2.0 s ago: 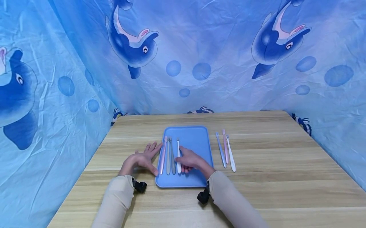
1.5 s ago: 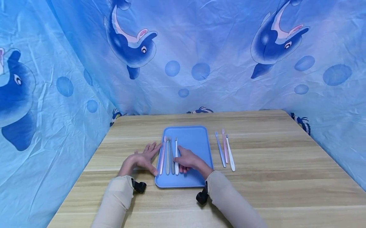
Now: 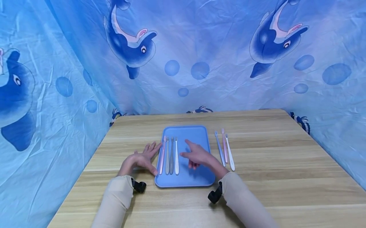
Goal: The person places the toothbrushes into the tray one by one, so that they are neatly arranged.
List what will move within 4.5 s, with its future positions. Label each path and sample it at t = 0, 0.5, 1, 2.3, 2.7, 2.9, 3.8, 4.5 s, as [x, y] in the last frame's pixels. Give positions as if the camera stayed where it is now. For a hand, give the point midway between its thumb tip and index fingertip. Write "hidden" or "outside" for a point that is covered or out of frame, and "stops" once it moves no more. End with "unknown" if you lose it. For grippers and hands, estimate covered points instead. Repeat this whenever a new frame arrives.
right hand: [180, 147] [188, 143] [193, 141] [219, 140] [223, 142] [225, 143] [228, 149] [228, 152]

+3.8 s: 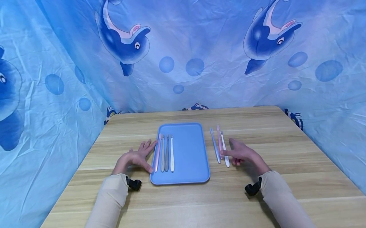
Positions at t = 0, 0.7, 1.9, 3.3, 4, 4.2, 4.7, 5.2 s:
white toothbrush: [225, 149] [224, 149] [230, 146] [225, 140] [218, 138] [215, 138] [207, 139] [201, 142]
right hand: [223, 146] [223, 149] [226, 146] [221, 139] [213, 138] [211, 137] [203, 139] [197, 140]

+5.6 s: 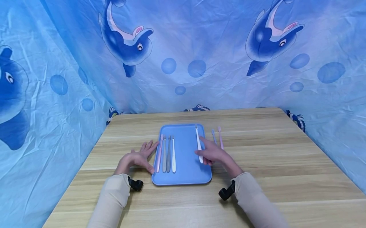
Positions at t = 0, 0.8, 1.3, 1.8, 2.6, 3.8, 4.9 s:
white toothbrush: [199, 146] [190, 149] [187, 151] [183, 153] [180, 155] stops
right hand: [194, 144] [185, 148] [181, 150] [177, 152] [174, 154] [173, 153] [183, 144]

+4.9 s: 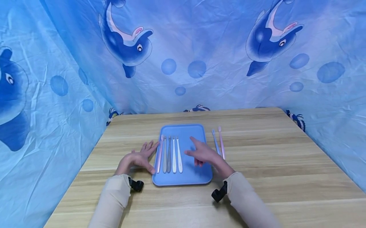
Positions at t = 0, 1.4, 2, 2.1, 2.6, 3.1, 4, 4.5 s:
right hand: [184, 145] [220, 140] [225, 144] stops

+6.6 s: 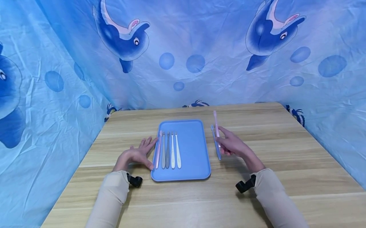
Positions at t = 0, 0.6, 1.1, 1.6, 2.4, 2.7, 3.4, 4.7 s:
pink toothbrush: [217, 129] [211, 129] [203, 131] [198, 134] [189, 141] [188, 142] [184, 146] [182, 148]
right hand: [213, 132] [207, 132] [198, 135] [193, 138] [185, 144] [184, 146] [181, 149] [179, 152]

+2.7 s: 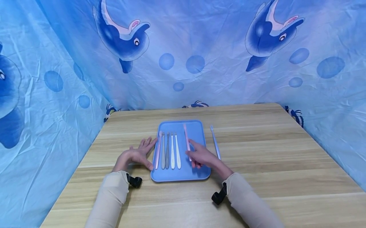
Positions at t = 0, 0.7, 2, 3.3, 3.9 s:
pink toothbrush: [188, 142] [184, 146] [182, 149] stops
right hand: [184, 146] [181, 150] [179, 152] [193, 140] [206, 137]

